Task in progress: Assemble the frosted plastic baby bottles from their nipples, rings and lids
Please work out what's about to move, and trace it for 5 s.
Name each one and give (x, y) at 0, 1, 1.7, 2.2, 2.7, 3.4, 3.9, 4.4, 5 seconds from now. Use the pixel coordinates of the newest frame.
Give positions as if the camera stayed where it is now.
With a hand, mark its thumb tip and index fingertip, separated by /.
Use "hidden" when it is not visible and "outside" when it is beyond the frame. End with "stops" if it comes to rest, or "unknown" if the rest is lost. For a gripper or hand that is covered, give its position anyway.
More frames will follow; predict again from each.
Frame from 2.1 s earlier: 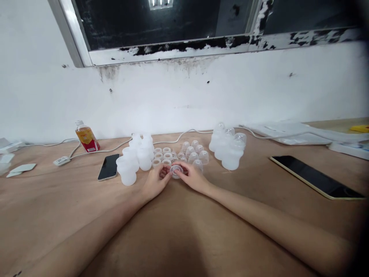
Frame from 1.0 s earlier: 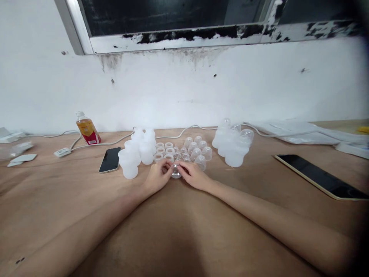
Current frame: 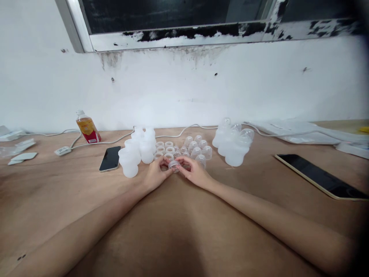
plastic screw ring: (174, 165) (173, 168) (173, 167) (173, 167) (175, 168) (174, 167) (177, 163) (178, 161) (181, 157)
clear silicone nipple: (175, 165) (174, 167) (173, 166) (173, 167) (175, 167) (175, 166) (179, 161) (179, 160) (185, 158)
frosted bottle body: (129, 165) (129, 165) (129, 165) (129, 165) (129, 165) (129, 165) (126, 160) (146, 161) (166, 162)
left hand: (176, 169)/(172, 165) (172, 172)/(172, 167) (170, 171)/(172, 166) (170, 169)/(171, 168) (172, 166)/(173, 166) (172, 169)/(172, 165) (164, 159)/(158, 150) unknown
right hand: (178, 166)/(173, 162) (176, 170)/(173, 166) (176, 170)/(172, 165) (176, 167)/(171, 164) (178, 165)/(174, 164) (178, 168)/(171, 164) (179, 162)/(174, 156) (179, 159)/(176, 155) (180, 161)/(181, 147)

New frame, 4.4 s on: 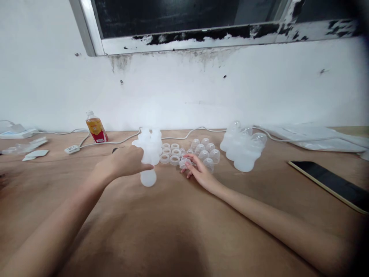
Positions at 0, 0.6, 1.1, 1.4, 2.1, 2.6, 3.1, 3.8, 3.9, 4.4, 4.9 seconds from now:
plastic screw ring: (184, 164) (189, 160) (192, 157) (187, 161) (192, 168) (189, 165) (187, 165) (177, 154) (174, 154) (176, 155) (178, 156)
clear silicone nipple: (186, 163) (192, 161) (197, 159) (194, 160) (198, 167) (196, 163) (193, 162) (182, 151) (177, 150) (180, 150) (182, 151)
frosted bottle body: (153, 163) (173, 165) (174, 165) (173, 166) (177, 170) (175, 168) (175, 169) (170, 162) stops
clear dome lid: (208, 164) (208, 164) hidden hidden hidden hidden hidden (207, 165) (206, 166) (195, 147) (191, 150)
right hand: (186, 162)/(183, 158) (188, 164)/(188, 149) (190, 163)/(195, 156) (189, 170)/(188, 156) (188, 158)/(190, 170) (187, 161)/(192, 169) (186, 174)/(180, 161) (207, 170)/(206, 160) (206, 168)/(207, 162) (199, 146)/(196, 141) (197, 150)/(193, 143)

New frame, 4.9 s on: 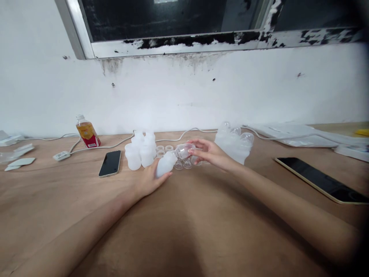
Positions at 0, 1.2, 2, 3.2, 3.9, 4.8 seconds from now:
plastic screw ring: (171, 158) (178, 166) (177, 175) (251, 157) (256, 157) (256, 157)
clear silicone nipple: (176, 153) (183, 161) hidden hidden hidden hidden
frosted bottle body: (164, 165) (171, 173) (174, 183) (246, 169) stops
clear dome lid: (184, 152) (183, 162) (177, 167) (255, 150) (260, 149) (260, 149)
left hand: (170, 173)/(166, 160) (178, 180)/(172, 170) unknown
right hand: (189, 152)/(186, 145) (179, 173)/(178, 155) (176, 181)/(169, 163) (245, 154)/(255, 137) (185, 193)/(177, 168) (180, 169)/(179, 158)

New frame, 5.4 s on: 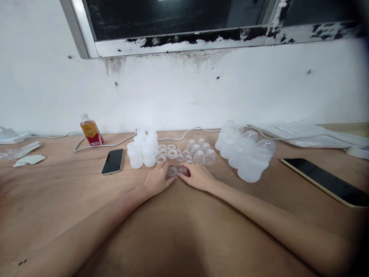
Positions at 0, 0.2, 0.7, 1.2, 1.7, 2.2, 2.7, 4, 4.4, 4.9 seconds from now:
clear silicone nipple: (182, 170) (182, 172) (182, 160) (181, 161) (175, 166) (180, 172) (177, 172) (177, 170) stops
left hand: (176, 177)/(173, 167) (175, 177)/(174, 168) (173, 171)/(171, 160) (173, 170)/(170, 159) (175, 173)/(172, 163) (179, 181)/(180, 168) (174, 172)/(175, 172) (174, 174)/(174, 168) (170, 174)/(173, 172) (174, 173)/(175, 169)
right hand: (179, 173)/(178, 169) (180, 173)/(179, 168) (183, 164)/(179, 157) (184, 165)/(182, 155) (181, 175)/(172, 169) (179, 172)/(174, 162) (179, 173)/(175, 169) (181, 173)/(176, 168) (181, 175)/(172, 167) (181, 173)/(172, 166)

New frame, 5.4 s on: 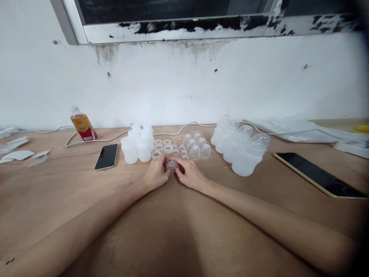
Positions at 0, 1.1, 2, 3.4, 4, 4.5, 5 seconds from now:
plastic screw ring: (171, 165) (172, 163) (176, 155) (176, 162) stops
clear silicone nipple: (172, 165) (173, 163) (180, 154) (183, 160) (184, 161) (183, 162) (182, 158)
frosted bottle body: (144, 152) (144, 152) (163, 158) (163, 166) (165, 165) stops
left hand: (169, 168)/(169, 164) (174, 168)/(172, 158) (167, 163)/(163, 143) (167, 175)/(169, 156) (165, 172)/(169, 155) (163, 169)/(168, 154) (164, 169)/(166, 154)
right hand: (178, 168)/(167, 161) (174, 160)/(168, 157) (175, 157)/(179, 146) (179, 168)/(175, 157) (179, 166)/(174, 155) (176, 155)/(176, 167) (174, 162)/(173, 158)

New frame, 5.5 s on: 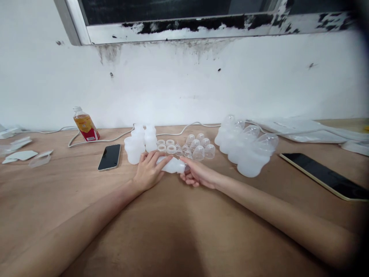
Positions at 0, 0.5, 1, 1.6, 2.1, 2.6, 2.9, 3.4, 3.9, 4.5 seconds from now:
plastic screw ring: (180, 166) (180, 166) (176, 159) (174, 156) (171, 153) (172, 153) (173, 154) (176, 159) (176, 162) (185, 157)
clear silicone nipple: (187, 168) (185, 166) (183, 156) (180, 153) (177, 149) (178, 150) (179, 152) (182, 158) (184, 160) (192, 151)
frosted bottle body: (170, 165) (169, 167) (166, 161) (164, 160) (162, 159) (162, 160) (163, 161) (164, 164) (165, 167) (171, 170)
clear dome lid: (209, 152) (209, 152) (209, 151) (211, 169) (179, 170) (189, 152) (190, 152) (187, 159) (185, 161) (194, 151)
left hand: (164, 168)/(172, 157) (169, 174)/(170, 159) (165, 169)/(164, 156) (165, 167)/(162, 155) (166, 165)/(160, 154) (166, 166)/(162, 154) (166, 167)/(163, 154) (164, 171)/(166, 156) (170, 175)/(168, 162) (170, 173)/(177, 170)
right hand: (180, 158)/(180, 171) (175, 168)/(178, 165) (203, 142)/(203, 140) (213, 169)/(209, 162) (179, 169)/(175, 161) (192, 152)/(191, 148) (193, 152)/(191, 147) (184, 162)/(181, 152) (183, 164)/(179, 154) (193, 159)/(185, 142)

